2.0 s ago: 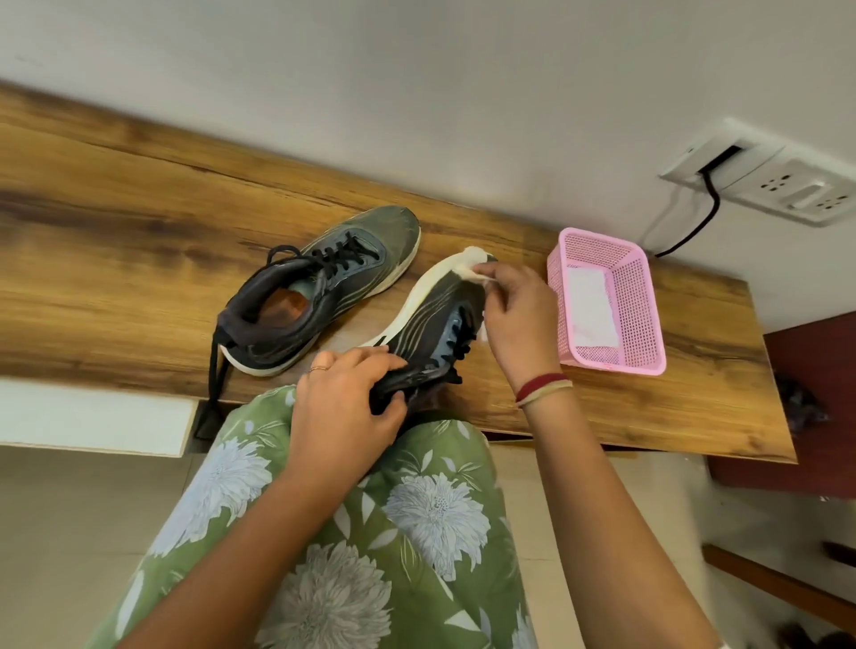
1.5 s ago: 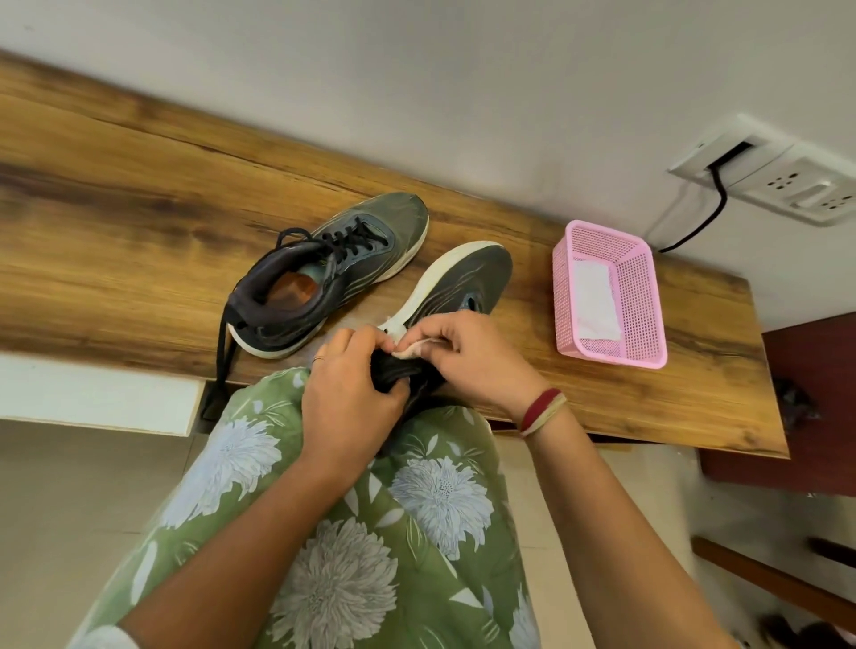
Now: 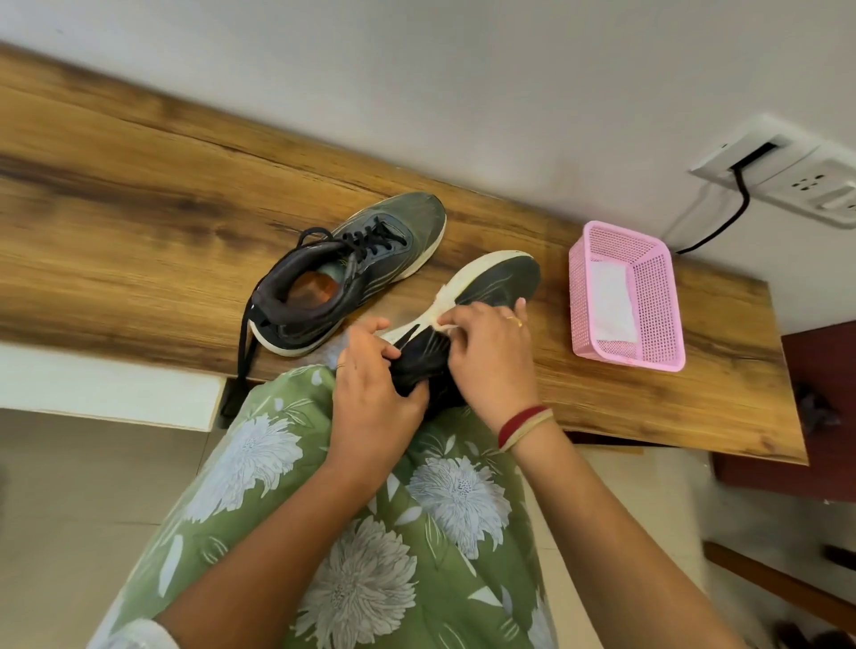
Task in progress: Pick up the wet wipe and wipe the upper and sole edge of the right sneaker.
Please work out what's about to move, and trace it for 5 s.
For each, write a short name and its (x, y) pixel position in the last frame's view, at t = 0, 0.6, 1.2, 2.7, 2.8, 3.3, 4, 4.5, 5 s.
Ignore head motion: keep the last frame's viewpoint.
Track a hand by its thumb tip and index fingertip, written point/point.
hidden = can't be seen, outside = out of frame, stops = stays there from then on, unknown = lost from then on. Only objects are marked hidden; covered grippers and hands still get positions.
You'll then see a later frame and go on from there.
dark gray sneaker with white sole: (461, 314) (461, 313) (461, 317) (459, 322) (458, 322) (455, 328) (457, 331) (455, 333) (445, 333)
white wet wipe: (440, 314) (426, 335) (419, 344) (501, 349) (514, 342) (479, 291) (498, 297) (513, 297) (445, 310)
left hand: (422, 381)/(390, 328) (422, 373)/(384, 314) (421, 366)/(383, 318) (420, 381)/(412, 357) (422, 382)/(413, 358) (427, 394)/(419, 362) (428, 408)/(422, 375) (429, 420)/(420, 371) (427, 418)/(413, 355)
right hand: (454, 327)/(433, 321) (442, 351)/(421, 341) (433, 367)/(413, 358) (502, 320)/(491, 313) (512, 315)/(499, 322) (477, 291)/(482, 287) (503, 304)/(489, 287) (520, 278)/(507, 265) (454, 314)/(437, 296)

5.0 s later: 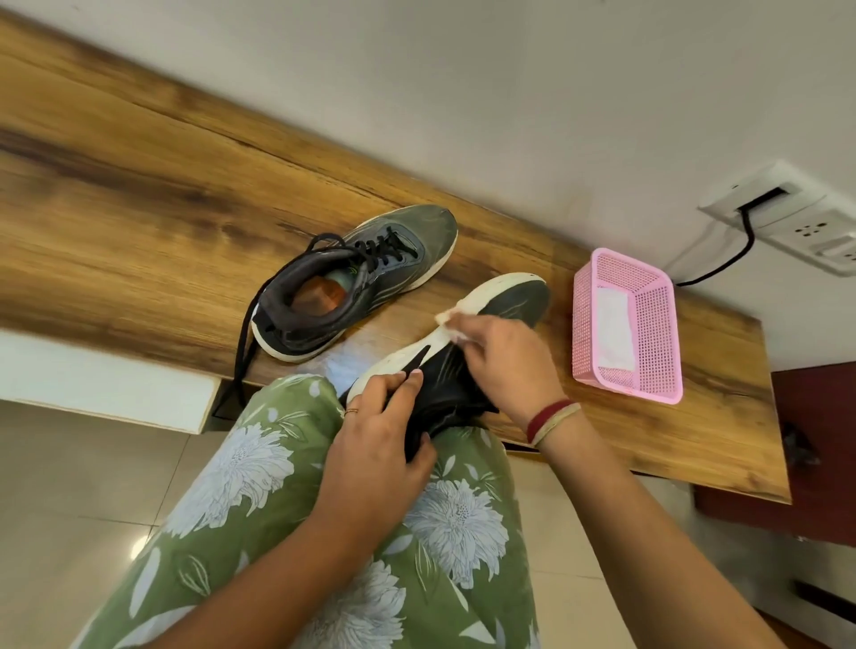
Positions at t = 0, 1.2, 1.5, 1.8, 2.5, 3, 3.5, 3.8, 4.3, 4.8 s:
dark gray sneaker with white sole: (452, 351) (454, 338) (454, 354) (456, 351) (453, 350) (457, 351) (445, 336) (450, 332) stops
white wet wipe: (452, 327) (409, 345) (479, 285) (510, 273) (503, 275) (511, 274) (536, 300) (495, 284) (479, 293) (507, 296)
left hand: (428, 436)/(418, 370) (424, 439)/(423, 384) (424, 438)/(425, 383) (425, 440)/(426, 383) (420, 438)/(419, 382) (420, 438)/(420, 383) (391, 361)/(387, 340) (398, 369)/(404, 342) (405, 377)/(405, 343) (463, 449)/(446, 353)
right hand: (462, 332)/(445, 312) (402, 350)/(393, 355) (485, 264)/(470, 267) (513, 281)/(500, 272) (499, 290)/(489, 273) (513, 272)/(503, 258) (551, 287)/(534, 285) (500, 280)/(486, 271) (480, 278)/(464, 274) (512, 281)/(493, 275)

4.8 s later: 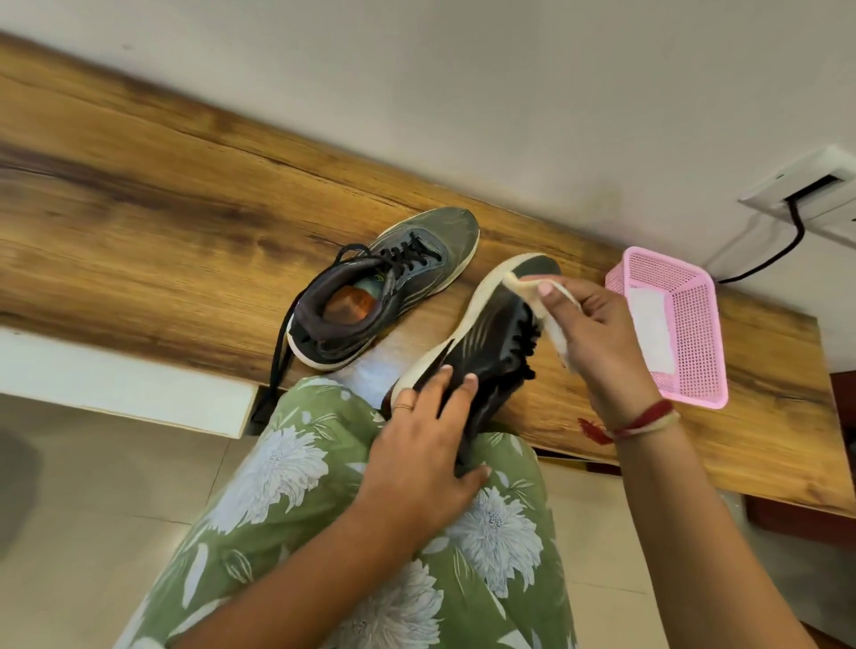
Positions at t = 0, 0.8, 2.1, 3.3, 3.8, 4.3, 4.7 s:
white wet wipe: (535, 300) (484, 362) (476, 358) (468, 352) (425, 372) (461, 367) (472, 355)
left hand: (494, 456)/(474, 359) (468, 471)/(456, 402) (468, 458)/(451, 400) (462, 450)/(449, 399) (460, 459)/(447, 420) (459, 457)/(448, 410) (462, 447)/(446, 408)
right hand: (540, 285)/(520, 279) (479, 373)/(469, 372) (491, 356)/(482, 345) (485, 354)/(470, 348) (442, 381)/(422, 380) (479, 364)/(461, 358) (494, 355)/(472, 346)

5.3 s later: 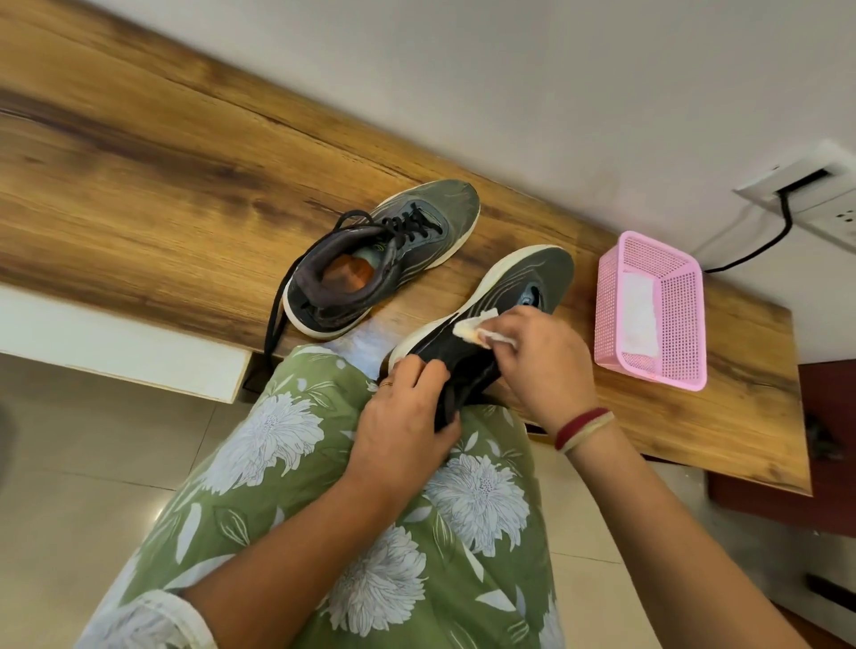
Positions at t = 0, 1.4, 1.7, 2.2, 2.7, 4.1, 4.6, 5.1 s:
dark gray sneaker with white sole: (484, 318) (487, 322) (489, 321) (486, 327) (480, 326) (474, 328) (493, 342) (510, 349)
white wet wipe: (476, 329) (483, 331) (472, 342) (511, 319) (481, 308) (466, 290) (480, 294) (493, 318)
left hand: (455, 417)/(442, 385) (456, 423)/(444, 387) (456, 426)/(445, 388) (455, 425)/(446, 388) (455, 421)/(445, 391) (467, 412)/(443, 360) (440, 441)/(460, 369) (454, 406)/(483, 387)
right hand: (498, 328)/(477, 320) (498, 343)/(477, 337) (493, 364)/(464, 354) (515, 311)/(506, 308) (496, 316)/(475, 308) (474, 284)/(464, 287) (487, 284)/(479, 286) (487, 316)/(475, 319)

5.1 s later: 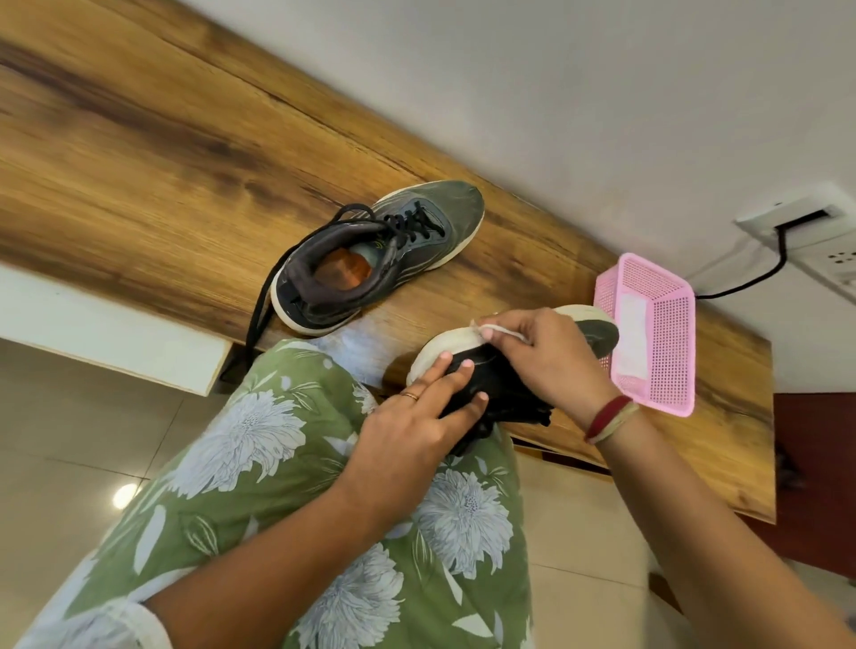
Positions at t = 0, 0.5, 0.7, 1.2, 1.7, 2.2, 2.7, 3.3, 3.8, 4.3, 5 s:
dark gray sneaker with white sole: (506, 364) (504, 361) (504, 359) (507, 361) (509, 352) (509, 343) (505, 342) (500, 340) (492, 346) stops
white wet wipe: (490, 329) (471, 332) (467, 343) (505, 331) (479, 345) (440, 347) (443, 353) (459, 339) (520, 315) (476, 322) (464, 335)
left hand: (443, 419)/(473, 400) (448, 422)/(475, 398) (444, 418)/(475, 394) (433, 423)/(476, 387) (432, 411)/(460, 382) (418, 411)/(454, 381) (421, 410)/(455, 379) (424, 399)/(453, 360) (424, 395)/(451, 356) (422, 399)/(440, 354) (427, 398)/(442, 362)
right hand: (484, 327)/(471, 328) (479, 340)/(459, 323) (473, 347)/(453, 332) (511, 337)/(498, 328) (505, 364)/(480, 337) (477, 378)/(439, 359) (481, 377)/(441, 359) (487, 354)/(451, 333) (534, 316)/(511, 302) (483, 326)/(472, 328) (479, 325)/(454, 324)

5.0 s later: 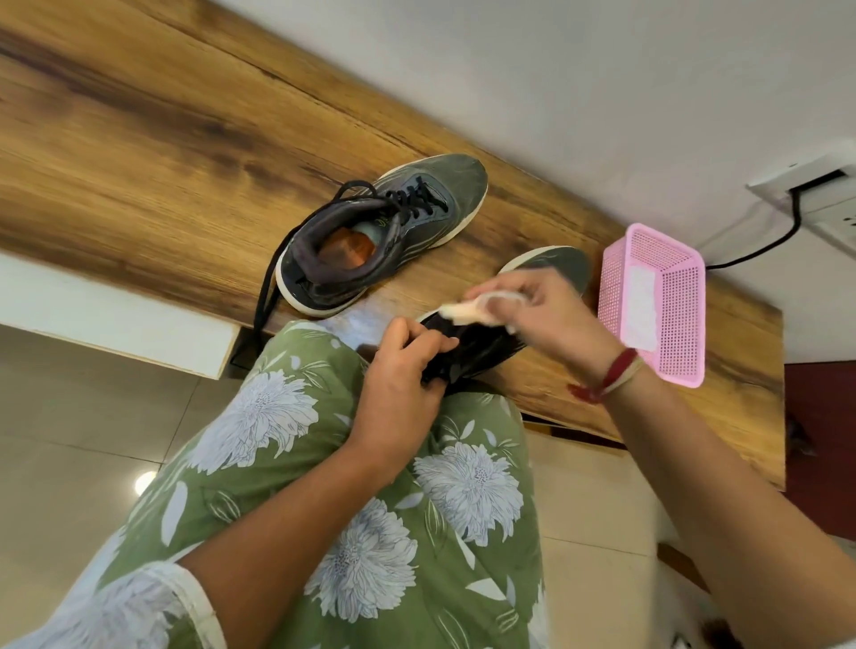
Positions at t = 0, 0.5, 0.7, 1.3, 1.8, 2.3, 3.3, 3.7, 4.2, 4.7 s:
dark gray sneaker with white sole: (495, 321) (499, 324) (500, 322) (503, 324) (500, 323) (507, 321) (507, 314) (507, 312) (508, 302) (504, 304)
white wet wipe: (471, 310) (495, 297) (469, 314) (482, 297) (510, 255) (520, 302) (460, 306) (467, 318) (459, 313) (472, 302)
left hand: (436, 375)/(450, 338) (431, 383)/(458, 343) (430, 382)/(456, 342) (436, 390)/(469, 349) (442, 381)/(471, 342) (442, 393)/(477, 353) (444, 384)/(479, 351) (450, 379)/(481, 350) (447, 382)/(476, 344) (445, 376)/(473, 340)
right hand: (486, 300)/(461, 300) (510, 294)/(490, 293) (486, 315)/(462, 315) (500, 300)/(473, 295) (536, 265)/(508, 248) (538, 313)/(512, 300) (476, 315)/(448, 313) (496, 317)/(463, 308) (490, 337)/(448, 327) (488, 320)/(454, 317)

